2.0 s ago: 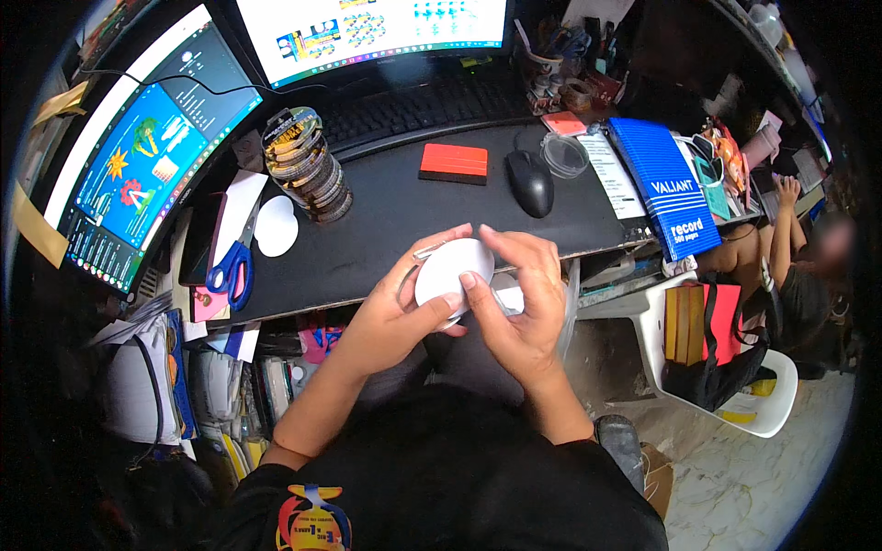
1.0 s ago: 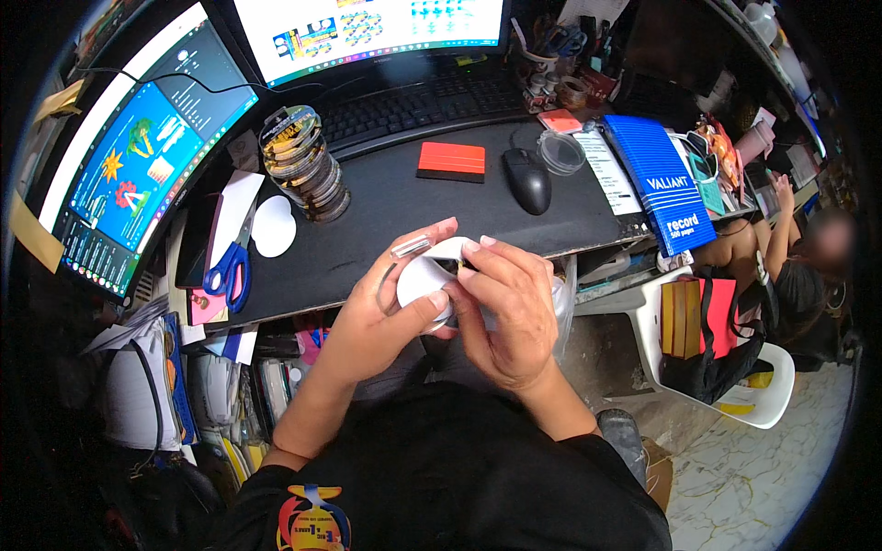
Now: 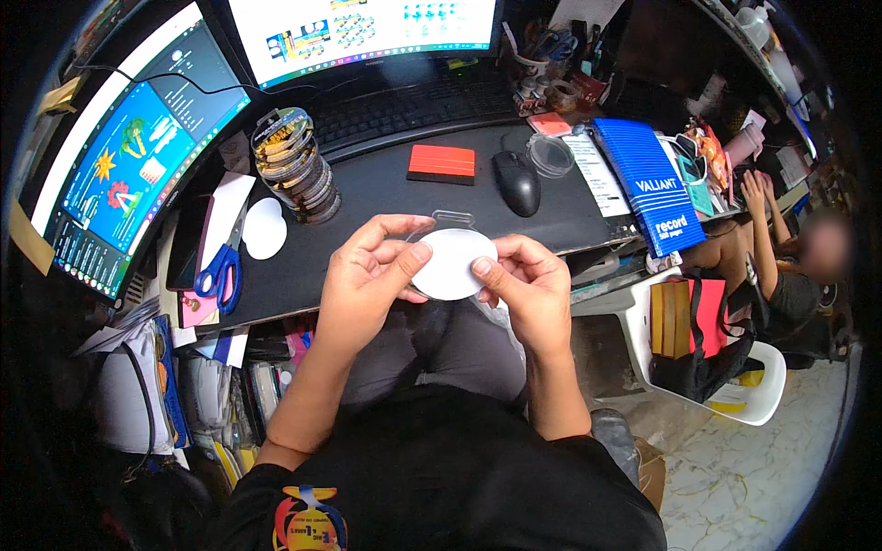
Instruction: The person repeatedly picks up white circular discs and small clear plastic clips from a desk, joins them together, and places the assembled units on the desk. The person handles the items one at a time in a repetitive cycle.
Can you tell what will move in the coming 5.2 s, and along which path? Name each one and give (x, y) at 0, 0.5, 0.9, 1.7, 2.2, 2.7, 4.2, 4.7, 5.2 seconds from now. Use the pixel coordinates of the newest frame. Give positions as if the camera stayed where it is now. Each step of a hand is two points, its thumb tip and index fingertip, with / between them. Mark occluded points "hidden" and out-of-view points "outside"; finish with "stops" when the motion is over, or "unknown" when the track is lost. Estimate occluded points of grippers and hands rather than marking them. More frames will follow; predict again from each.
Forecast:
left hand: (426, 249)/(426, 224) (431, 235)/(436, 210) (418, 236)/(425, 209) (416, 238)/(424, 209) (410, 233)/(419, 206) (411, 239)/(421, 209) (405, 236)/(415, 205) (403, 244)/(414, 209) (404, 235)/(416, 202)
right hand: (476, 264)/(475, 254) (494, 248)/(491, 232) (492, 252)/(491, 234) (494, 253)/(490, 233) (492, 256)/(491, 230) (500, 256)/(494, 232) (501, 254)/(496, 224) (506, 260)/(497, 227) (504, 249)/(496, 226)

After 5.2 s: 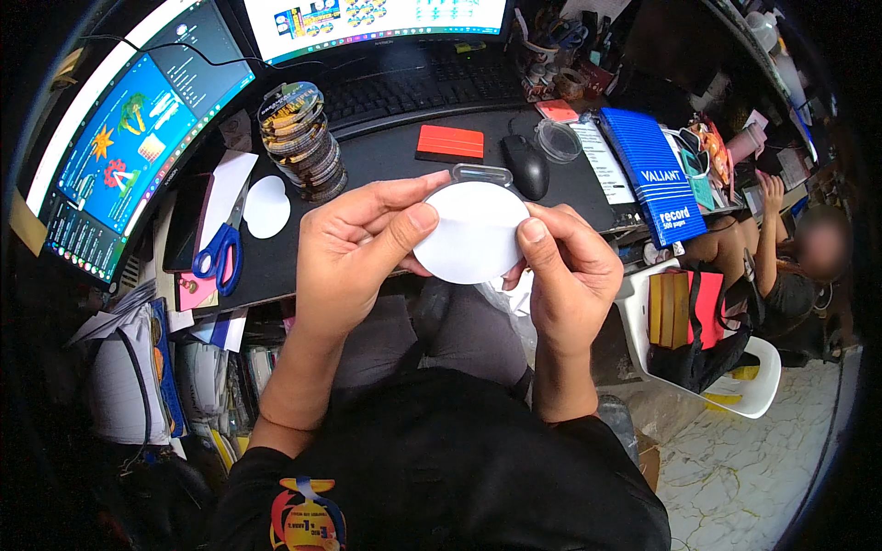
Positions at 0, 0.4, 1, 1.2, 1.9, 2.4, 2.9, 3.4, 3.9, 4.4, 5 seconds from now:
red squeegee with black edge: (451, 143) (451, 143) (451, 143) (445, 139) (466, 193) (458, 185) (435, 171) (428, 158) (427, 152) (425, 139) (452, 138)
clear acrylic medal with loop: (471, 226) (460, 218) (410, 224) (398, 199) (450, 184) (442, 189) (443, 190) (444, 190) (445, 191) (453, 190) (462, 185)
round white-backed sticker: (471, 233) (460, 222) (410, 219) (398, 196) (451, 180) (442, 190) (443, 190) (444, 190) (445, 191) (454, 187) (462, 184)
round white backing paper: hidden hidden hidden hidden hidden hidden (412, 126) (452, 242) (455, 238) (459, 239) (557, 289)
left hand: (426, 208)/(436, 176) (426, 202)/(434, 175) (391, 212)/(387, 200) (392, 215)/(365, 189) (443, 219)/(431, 214) (445, 173)/(443, 169) (391, 122)/(384, 120) (444, 226)/(438, 216) (444, 231)/(442, 221) (447, 235)/(448, 215) (496, 243)/(482, 170)
right hand: (527, 226)/(517, 204) (489, 211)/(497, 204) (426, 175)/(431, 170) (436, 158)/(443, 121) (479, 198)/(466, 180) (467, 199)/(451, 178) (429, 174)/(427, 168) (425, 165)/(424, 157) (423, 156)/(423, 150) (429, 153)/(428, 138) (552, 291)/(555, 278)

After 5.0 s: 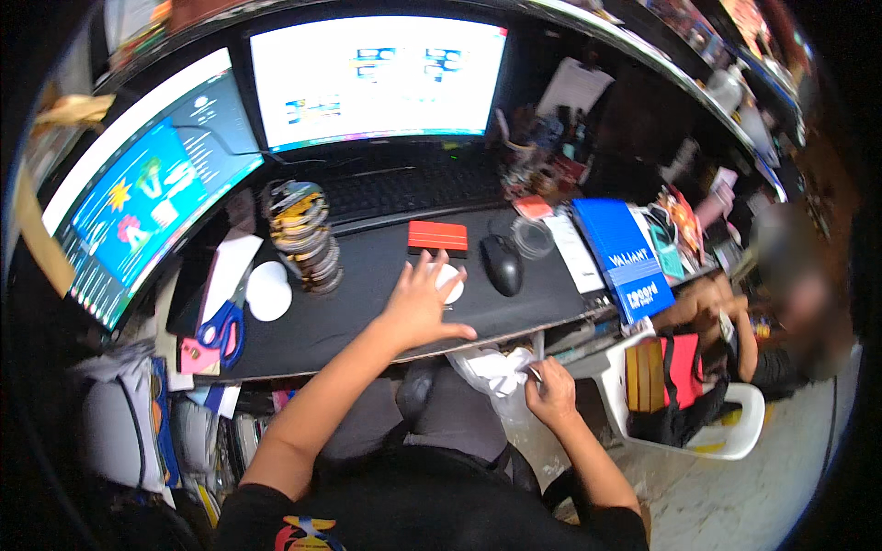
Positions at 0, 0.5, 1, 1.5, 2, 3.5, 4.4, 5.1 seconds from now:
clear acrylic medal with loop: (445, 285) (291, 196) (295, 203) stops
round white-backed sticker: (445, 284) (291, 196) (295, 205) stops
clear acrylic medal with loop: (532, 237) (532, 237) (532, 237) (532, 237) (531, 234) (213, 347) (222, 338) (417, 331)
round white-backed sticker: hidden hidden hidden hidden (272, 300) (252, 299) (255, 307) (446, 345)
left hand: (475, 335)/(463, 269) (310, 201)/(297, 183) (274, 156)/(307, 168) (207, 186)/(249, 173) (384, 274)/(427, 268) (187, 331)/(208, 316) (195, 339)/(206, 305) (434, 348)/(414, 278)
right hand: (527, 374)/(529, 363) (468, 328)/(473, 307) (284, 248)/(323, 179) (426, 230)/(456, 189) (517, 239)/(546, 213) (272, 302)/(265, 285) (292, 295)/(299, 296) (451, 323)/(459, 285)

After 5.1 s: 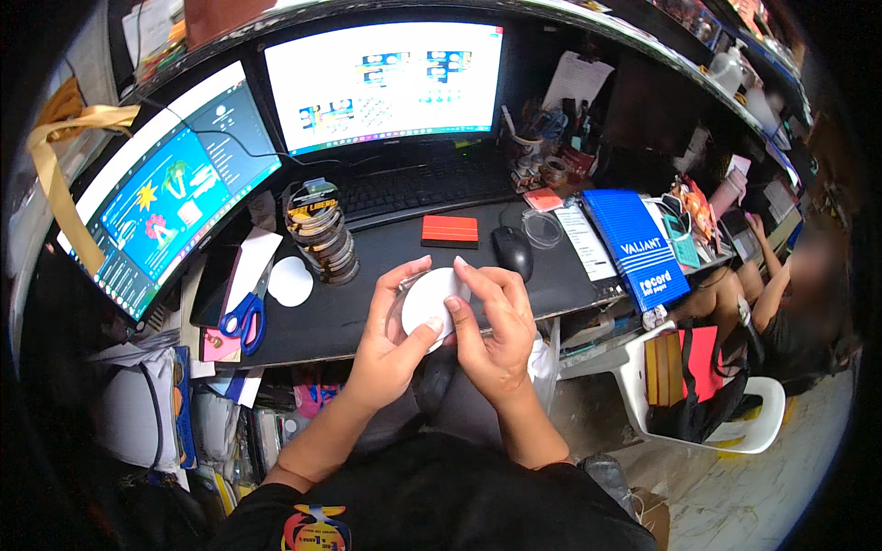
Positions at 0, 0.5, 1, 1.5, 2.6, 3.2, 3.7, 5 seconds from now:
clear acrylic medal with loop: (418, 306) (480, 322) (458, 313) (458, 304) (468, 304) (463, 307) stops
round white-backed sticker: (433, 306) (532, 317) (489, 308) (459, 309) (464, 304) (460, 307) stops
left hand: (437, 326)/(419, 261) (473, 346)/(460, 276) (462, 331)/(446, 266) (459, 308)/(445, 281) (442, 297)/(445, 270) (441, 302)/(442, 276) stops
right hand: (455, 303)/(459, 265) (492, 315)/(510, 284) (478, 330)/(489, 315) (468, 315)/(477, 281) (503, 307)/(502, 292) (500, 313)/(499, 296) (502, 315)/(499, 298) (508, 319)/(505, 301)

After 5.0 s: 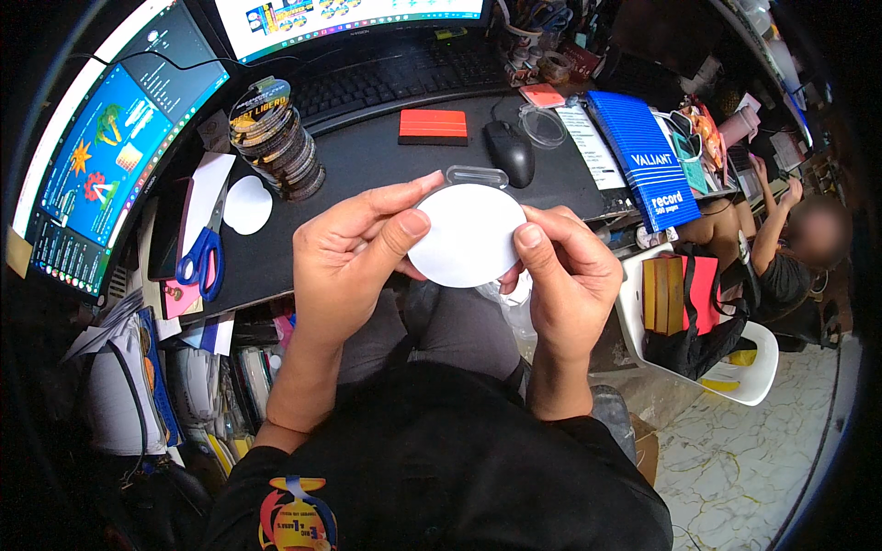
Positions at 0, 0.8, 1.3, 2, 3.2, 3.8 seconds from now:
clear acrylic medal with loop: (466, 229) (465, 228) (463, 219) (462, 223) (442, 225) (371, 180)
round white-backed sticker: (466, 236) (465, 235) (463, 223) (463, 229) (442, 229) (371, 177)
left hand: (420, 211)/(426, 175) (422, 215)/(427, 176) (425, 202)/(430, 171) (423, 208)/(429, 174) (412, 212)/(416, 194) (389, 224)/(363, 193)
right hand: (520, 235)/(514, 210) (519, 231)/(512, 210) (515, 213)/(501, 202) (514, 219)/(504, 205) (428, 195)/(448, 194) (431, 149)/(439, 108)

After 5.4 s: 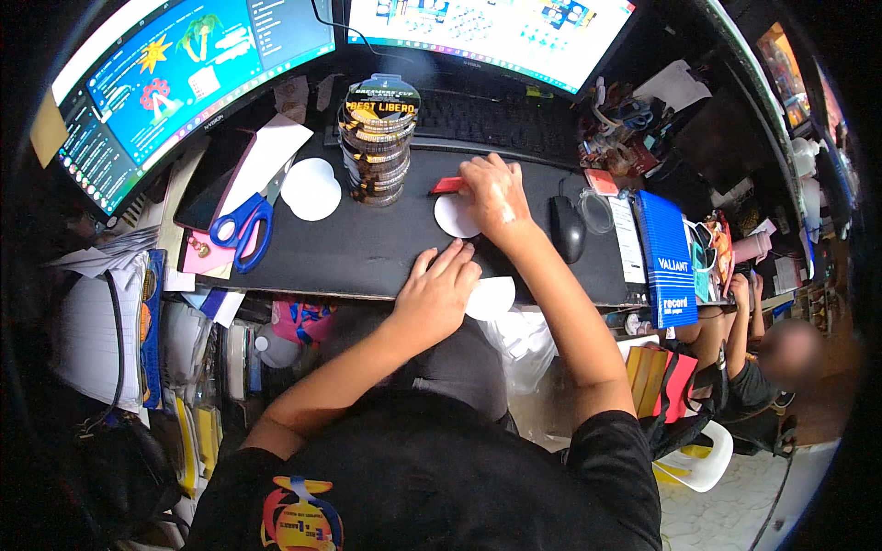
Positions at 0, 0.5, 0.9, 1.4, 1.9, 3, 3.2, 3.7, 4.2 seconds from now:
red squeegee with black edge: (460, 186) (467, 174) (514, 198) stops
clear acrylic medal with loop: (459, 216) (461, 216) (460, 217) (466, 281) (362, 82) (384, 100) stops
round white-backed sticker: (459, 214) (461, 214) (460, 214) (466, 279) (362, 82) (384, 101) stops
clear acrylic medal with loop: (595, 212) (595, 212) (595, 212) (595, 212) (595, 211) (510, 239) (429, 245) (236, 265) (264, 268)
round white-backed sticker: hidden hidden (312, 191) (312, 191) (312, 191) (312, 191) (312, 191) (306, 186) (303, 235)
round white backing paper: (489, 298) (486, 294) (506, 288) hidden hidden hidden hidden hidden hidden
left hand: (472, 279)/(469, 268) (470, 282)/(467, 270) (490, 293)/(481, 276) (474, 308)/(480, 263) (380, 74)/(347, 60) (475, 197)/(531, 209) (475, 227)/(531, 239) (202, 247)/(232, 221) (224, 240)/(274, 222)
right hand: (468, 191)/(470, 183) (477, 182)/(482, 166) (515, 296)/(516, 263) (563, 342)/(570, 317) (590, 223)/(605, 214) (503, 273)/(556, 217) (548, 285)/(525, 207) (295, 209)/(310, 190) (336, 238)/(327, 227)

